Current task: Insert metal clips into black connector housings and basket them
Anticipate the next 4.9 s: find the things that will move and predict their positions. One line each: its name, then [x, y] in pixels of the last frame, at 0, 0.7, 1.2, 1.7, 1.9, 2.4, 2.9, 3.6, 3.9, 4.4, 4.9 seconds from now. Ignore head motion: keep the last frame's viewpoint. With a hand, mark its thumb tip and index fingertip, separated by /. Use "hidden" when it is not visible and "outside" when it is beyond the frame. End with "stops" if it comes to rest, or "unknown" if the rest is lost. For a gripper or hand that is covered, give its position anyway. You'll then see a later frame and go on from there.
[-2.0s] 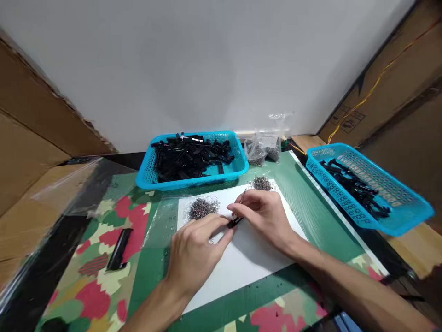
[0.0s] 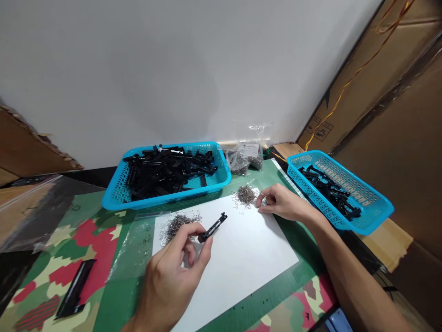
black connector housing: [213, 228] [217, 232] [229, 283] [221, 253] [219, 250] [223, 241] [225, 245] stops
left hand: [208, 240]/[203, 233] [213, 241]/[214, 234] [223, 247]/[222, 271] [218, 245]/[223, 258] [217, 250]/[224, 252] [222, 252]/[224, 240] [227, 255]/[228, 245] stops
right hand: [260, 210]/[259, 210] [236, 231]/[238, 227] [228, 260]/[230, 258] [223, 248]/[222, 247] [223, 246]/[224, 250] [240, 228]/[238, 234] [239, 229]/[241, 237] [238, 231]/[240, 241] [237, 225]/[238, 234] [240, 230]/[239, 236] [239, 230]/[234, 235]

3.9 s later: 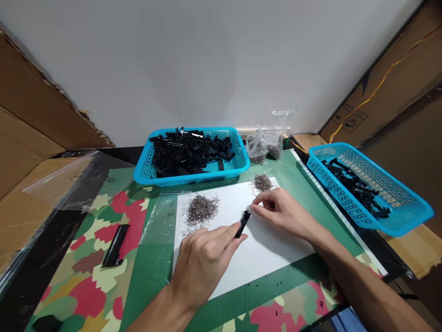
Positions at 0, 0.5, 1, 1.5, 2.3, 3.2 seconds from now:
right hand: [253, 208]/[253, 217] [254, 213]/[253, 218] [253, 213]/[248, 217] [255, 217]/[264, 229] [258, 199]/[243, 198] [248, 200]/[247, 207]

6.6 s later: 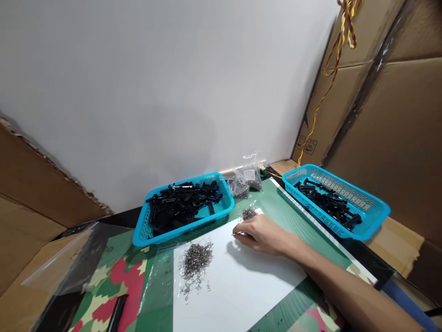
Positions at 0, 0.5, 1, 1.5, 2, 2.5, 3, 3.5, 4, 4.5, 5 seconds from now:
black connector housing: hidden hidden hidden hidden [163, 201] [240, 263] [232, 262] [225, 263] [227, 261] [242, 263] [240, 257]
thin metal pin tool: [233, 236] [226, 249] [227, 253] [248, 207] hidden hidden hidden hidden hidden hidden [249, 233]
right hand: [236, 235]/[235, 240] [234, 248]/[238, 251] [234, 251]/[239, 255] [245, 220]/[245, 227] [249, 233]/[246, 236] [250, 236]/[246, 238] [243, 234]/[247, 236] [230, 253]/[237, 254] [240, 250]/[241, 252] [244, 239]/[246, 244] [249, 246]/[252, 249]

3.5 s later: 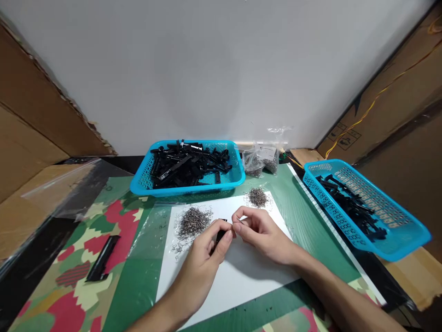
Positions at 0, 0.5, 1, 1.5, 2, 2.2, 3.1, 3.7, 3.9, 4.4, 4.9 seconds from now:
black connector housing: [222, 235] [223, 233] [239, 240] [239, 233] stops
left hand: [234, 231]/[237, 237] [240, 239]/[239, 243] [244, 250]/[248, 273] [233, 230]/[233, 244] [238, 235]/[235, 251] [239, 237]/[236, 254] [239, 238]/[232, 256] stops
right hand: [230, 228]/[236, 230] [241, 227]/[241, 229] [246, 217]/[248, 222] [249, 224]/[252, 229] [252, 229]/[253, 231] [253, 230]/[254, 233] [247, 222]/[257, 235] [256, 204]/[245, 206] [256, 200]/[250, 203] [245, 207]/[245, 213] [246, 213]/[246, 217]

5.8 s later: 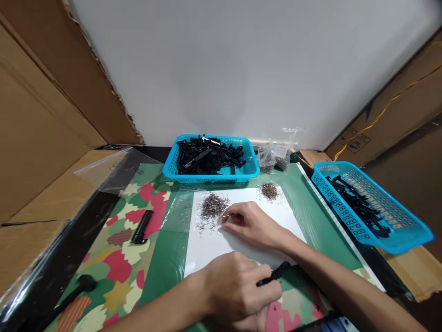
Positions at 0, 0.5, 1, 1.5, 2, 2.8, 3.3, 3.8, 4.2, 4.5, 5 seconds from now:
black connector housing: [275, 274] [273, 269] [271, 268] [272, 267] [266, 243] [232, 195] [235, 196] [235, 202] [236, 204] [235, 204] [233, 202]
thin metal pin tool: [243, 211] [223, 221] [225, 216] [231, 220] [253, 193] [252, 203] [253, 226] [264, 236] stops
left hand: [264, 301]/[265, 298] [269, 303]/[263, 293] [269, 299]/[263, 296] [266, 297]/[262, 297] [262, 263]/[269, 271] [241, 208]/[240, 215] [235, 202]/[238, 215] [229, 215]/[226, 203] [229, 219]/[228, 207] [229, 219]/[228, 208] [228, 218]/[224, 206]
right hand: [226, 225]/[223, 227] [229, 228]/[221, 231] [230, 219]/[229, 224] [236, 222]/[229, 220] [248, 194]/[249, 189] [242, 212]/[247, 205] [249, 212]/[244, 216] [247, 213]/[243, 216] [244, 219]/[240, 221] stops

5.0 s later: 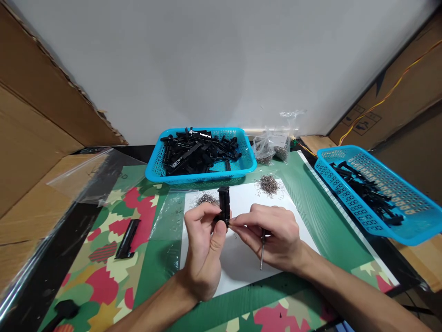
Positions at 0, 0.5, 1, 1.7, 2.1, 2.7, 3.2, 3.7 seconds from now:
black connector housing: [224, 207] [224, 209] [226, 210] [228, 204] [236, 213] [239, 209] [246, 211] [243, 214]
thin metal pin tool: [262, 251] [263, 259] [261, 263] [254, 238] [258, 245] [264, 226] [258, 208] [252, 190]
left hand: [220, 227]/[214, 213] [220, 233]/[209, 211] [219, 229]/[211, 208] [221, 211]/[216, 199] [222, 209]/[223, 207] [236, 214]/[239, 203] [236, 218]/[238, 213] [236, 217]/[240, 216]
right hand: [236, 226]/[231, 229] [240, 226]/[232, 232] [241, 227]/[232, 232] [235, 220]/[229, 212] [249, 216]/[236, 222] [252, 206]/[246, 212] [255, 197]/[245, 200] [241, 199]/[245, 205]

